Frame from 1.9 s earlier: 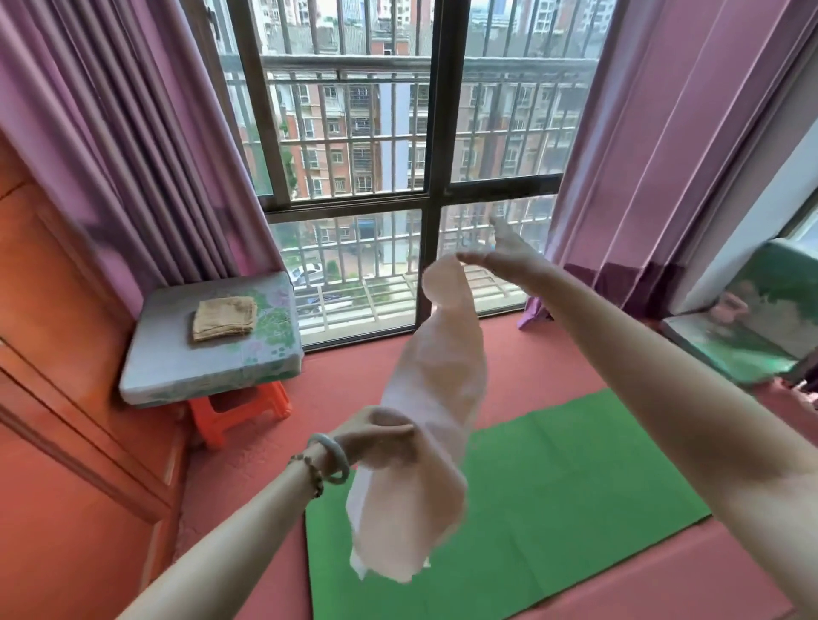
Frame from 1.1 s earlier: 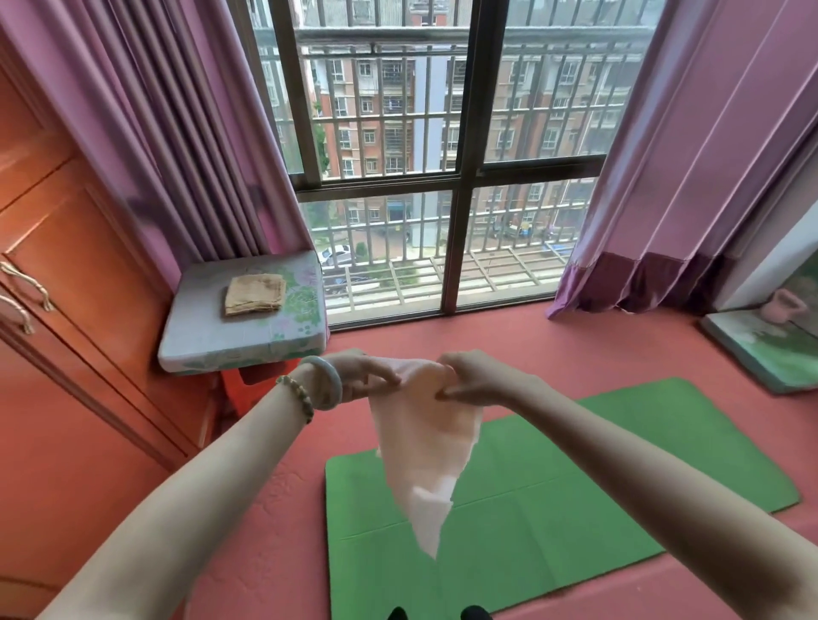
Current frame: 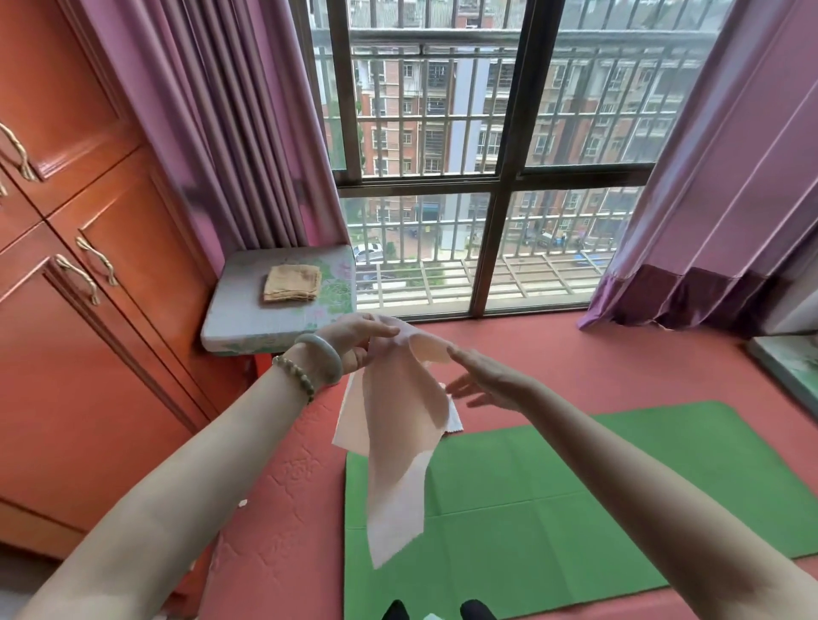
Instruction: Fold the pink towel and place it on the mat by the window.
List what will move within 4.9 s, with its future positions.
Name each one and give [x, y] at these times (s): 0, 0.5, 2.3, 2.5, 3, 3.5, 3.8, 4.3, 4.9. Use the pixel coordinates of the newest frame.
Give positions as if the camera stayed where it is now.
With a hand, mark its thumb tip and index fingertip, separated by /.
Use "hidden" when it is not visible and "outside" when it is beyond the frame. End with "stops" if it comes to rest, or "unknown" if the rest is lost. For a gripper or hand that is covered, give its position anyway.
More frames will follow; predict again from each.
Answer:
pink towel: [399, 422] [407, 406] [418, 323] [465, 349] [482, 383] [488, 398] [482, 376] [512, 356] [496, 385]
left hand: [400, 333]/[397, 326] [401, 349]/[395, 329] unknown
right hand: [447, 350]/[451, 362] [434, 350]/[444, 329] [474, 199]/[460, 200] [551, 235]/[532, 238] [572, 359]/[559, 358] [531, 371]/[527, 368] [481, 346]/[483, 344] [541, 363]/[512, 386] [528, 374]/[526, 363]

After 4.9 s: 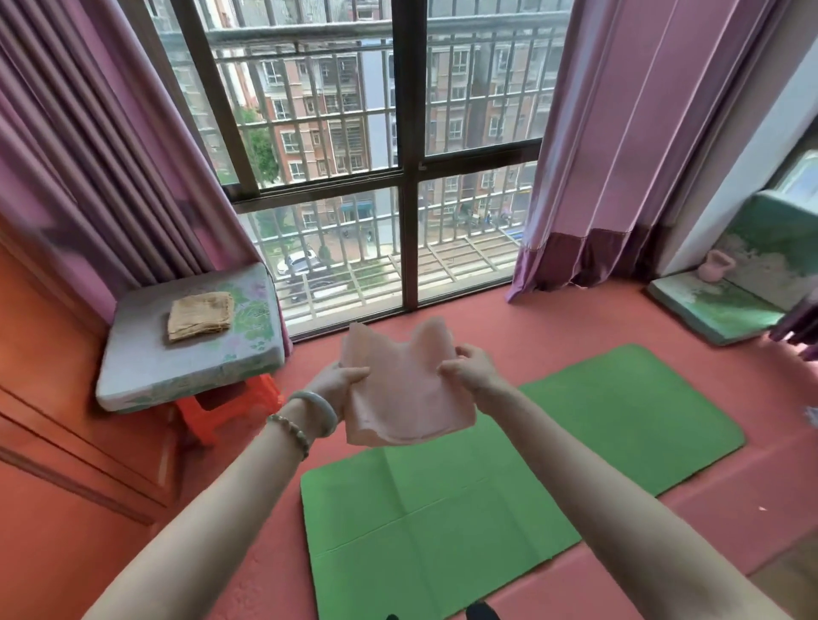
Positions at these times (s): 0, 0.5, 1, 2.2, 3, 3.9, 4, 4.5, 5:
pink towel: [406, 390] [393, 393] [416, 405] outside outside outside outside outside outside
left hand: [374, 371]/[375, 367] [399, 370]/[405, 366] [402, 384]/[404, 376] outside outside outside outside outside outside
right hand: [435, 373]/[434, 360] [417, 384]/[398, 371] [432, 410]/[428, 390] outside outside outside outside outside outside

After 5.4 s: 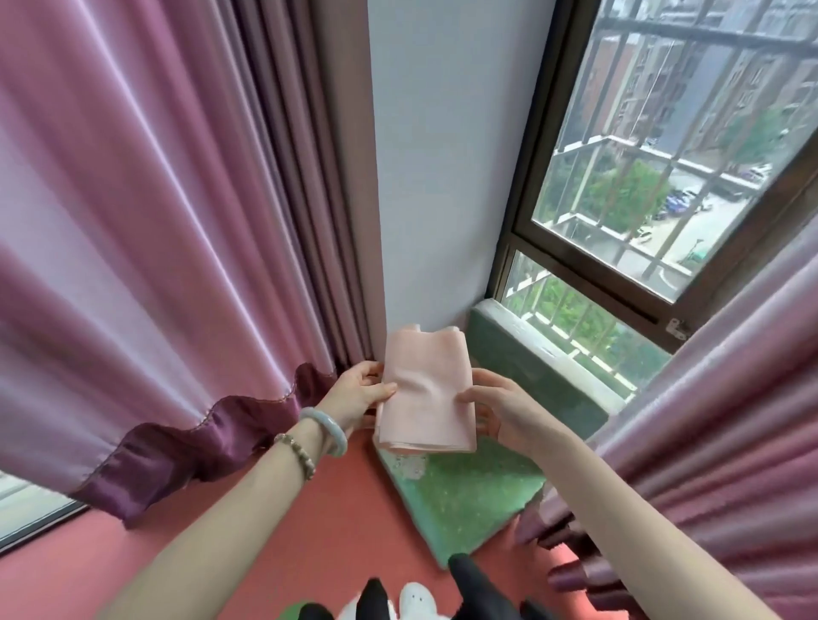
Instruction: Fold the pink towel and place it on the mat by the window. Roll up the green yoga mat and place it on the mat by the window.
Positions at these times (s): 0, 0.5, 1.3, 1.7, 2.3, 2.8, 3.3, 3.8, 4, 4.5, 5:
pink towel: [426, 390] [407, 311] [411, 311] [412, 380] [417, 429] [416, 428] [410, 424] [410, 424] [410, 424] [410, 424] hidden
left hand: [397, 385]/[394, 370] [387, 307]/[387, 296] [402, 305]/[408, 299] [402, 372]/[409, 367] [410, 420]/[415, 415] [412, 425]/[411, 410] [426, 371]/[439, 350] [436, 312]/[474, 280] [425, 311]/[483, 281] [384, 422]/[478, 420] outside
right hand: [455, 402]/[444, 381] [425, 325]/[423, 310] [418, 330]/[426, 316] [415, 398]/[422, 388] [417, 442]/[426, 441] [415, 436]/[430, 438] [428, 385]/[452, 377] [457, 347]/[503, 332] [442, 361]/[491, 349] [371, 509]/[424, 568] outside

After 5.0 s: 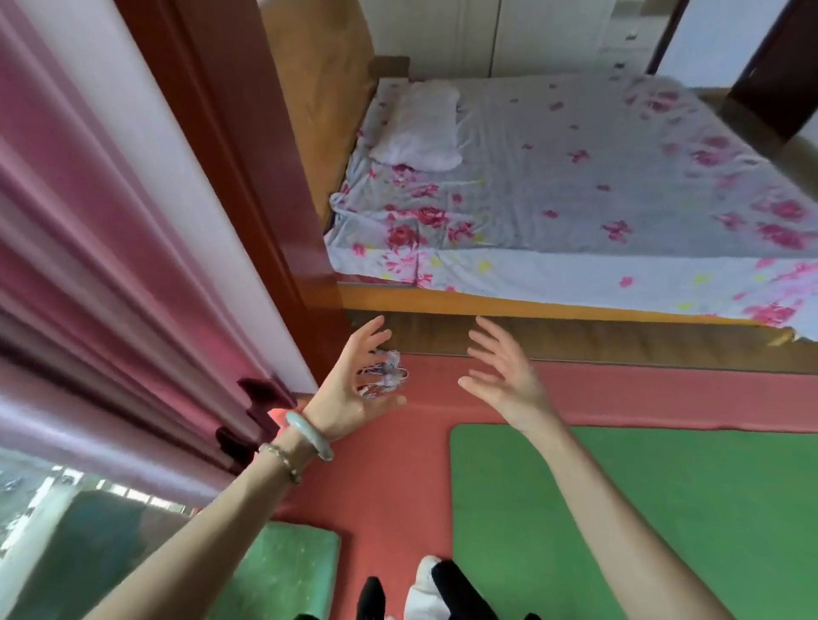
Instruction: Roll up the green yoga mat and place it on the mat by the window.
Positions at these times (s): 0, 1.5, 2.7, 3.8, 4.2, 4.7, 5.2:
green yoga mat with blue underside: [677, 518] [677, 518] [538, 525] [564, 525] stops
left hand: [411, 400]/[386, 317] [522, 410]/[552, 384] [448, 472]/[456, 475] [477, 485]/[501, 491] [477, 489]/[497, 487] [486, 483]/[494, 475] [501, 484]/[510, 487]
right hand: [458, 379]/[475, 319] [557, 484]/[600, 480] [446, 531]/[461, 532] [501, 522]/[511, 530] [484, 531]/[505, 533] [497, 525]/[501, 546] [508, 526]/[514, 546]

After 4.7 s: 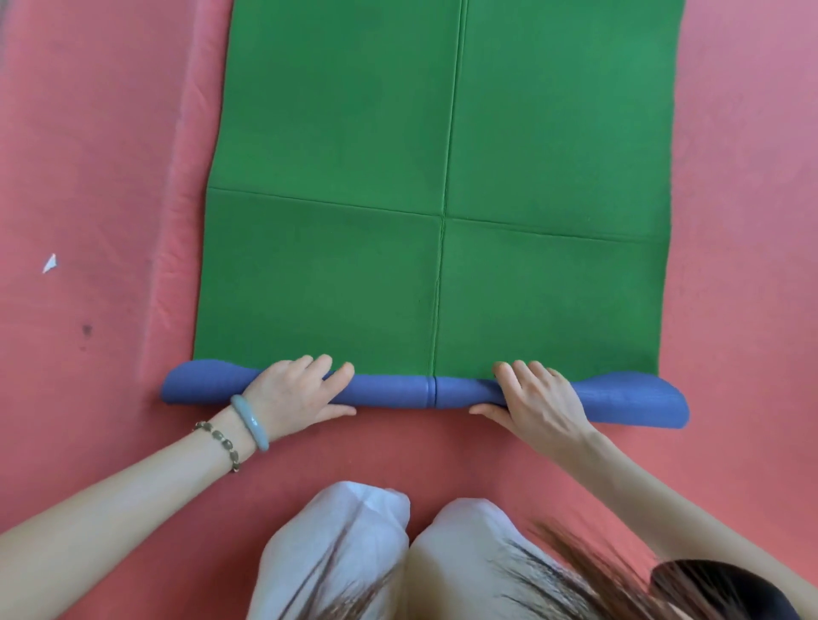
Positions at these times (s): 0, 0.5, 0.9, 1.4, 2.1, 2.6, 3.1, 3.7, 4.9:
green yoga mat with blue underside: [442, 211] [443, 199] [445, 197] [448, 171] [460, 97] [476, 43] [466, 14] outside outside
left hand: [360, 399]/[340, 363] [367, 353]/[373, 329] [383, 373]/[378, 342] [392, 319]/[381, 293] [388, 312]/[396, 268] [346, 345]/[365, 275] [385, 311]/[384, 241] [407, 240]/[409, 177] [418, 112]/[428, 79]
right hand: [470, 393]/[506, 380] [487, 376]/[508, 348] [484, 350]/[516, 341] [494, 342]/[504, 321] [494, 365]/[492, 289] [505, 303]/[487, 263] [506, 253]/[498, 222] [472, 217]/[477, 173] [490, 126]/[495, 87]

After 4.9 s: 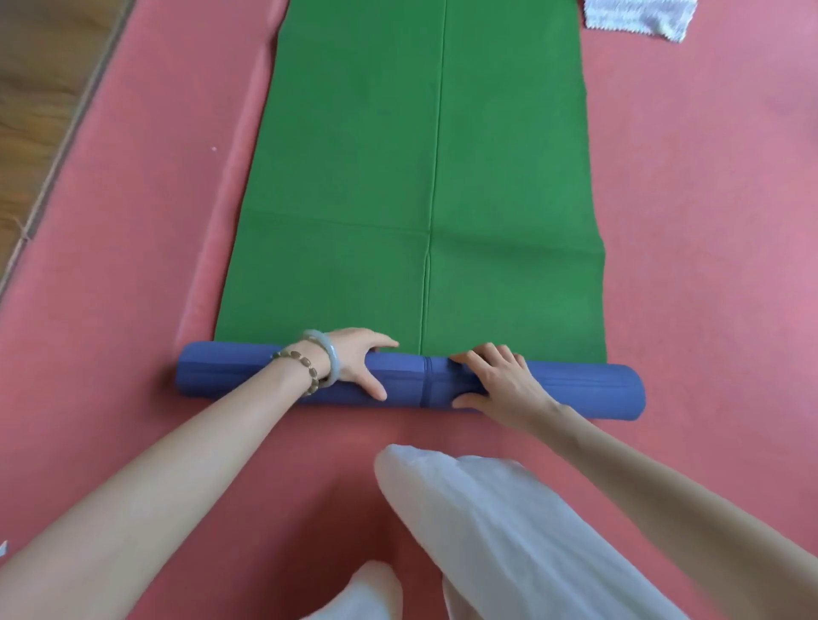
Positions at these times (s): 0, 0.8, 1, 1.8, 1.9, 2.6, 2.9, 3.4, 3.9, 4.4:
green yoga mat with blue underside: [426, 224] [434, 176] [437, 170] [443, 110] [445, 105] [443, 82] [442, 58] [441, 24] outside outside
left hand: [388, 397]/[397, 347] [400, 335]/[401, 296] [397, 318]/[393, 252] [374, 266]/[398, 208] [375, 259]/[410, 198] [400, 228]/[416, 177] [408, 185]/[418, 143] [398, 173]/[414, 124] [388, 163]/[394, 98] [388, 108]/[405, 64]
right hand: [452, 403]/[454, 358] [452, 365]/[450, 294] [457, 339]/[450, 282] [470, 294]/[454, 229] [464, 278]/[449, 220] [473, 237]/[461, 173] [466, 229]/[456, 164] [464, 175]/[454, 112] [460, 154]/[453, 93] [498, 98]/[495, 43]

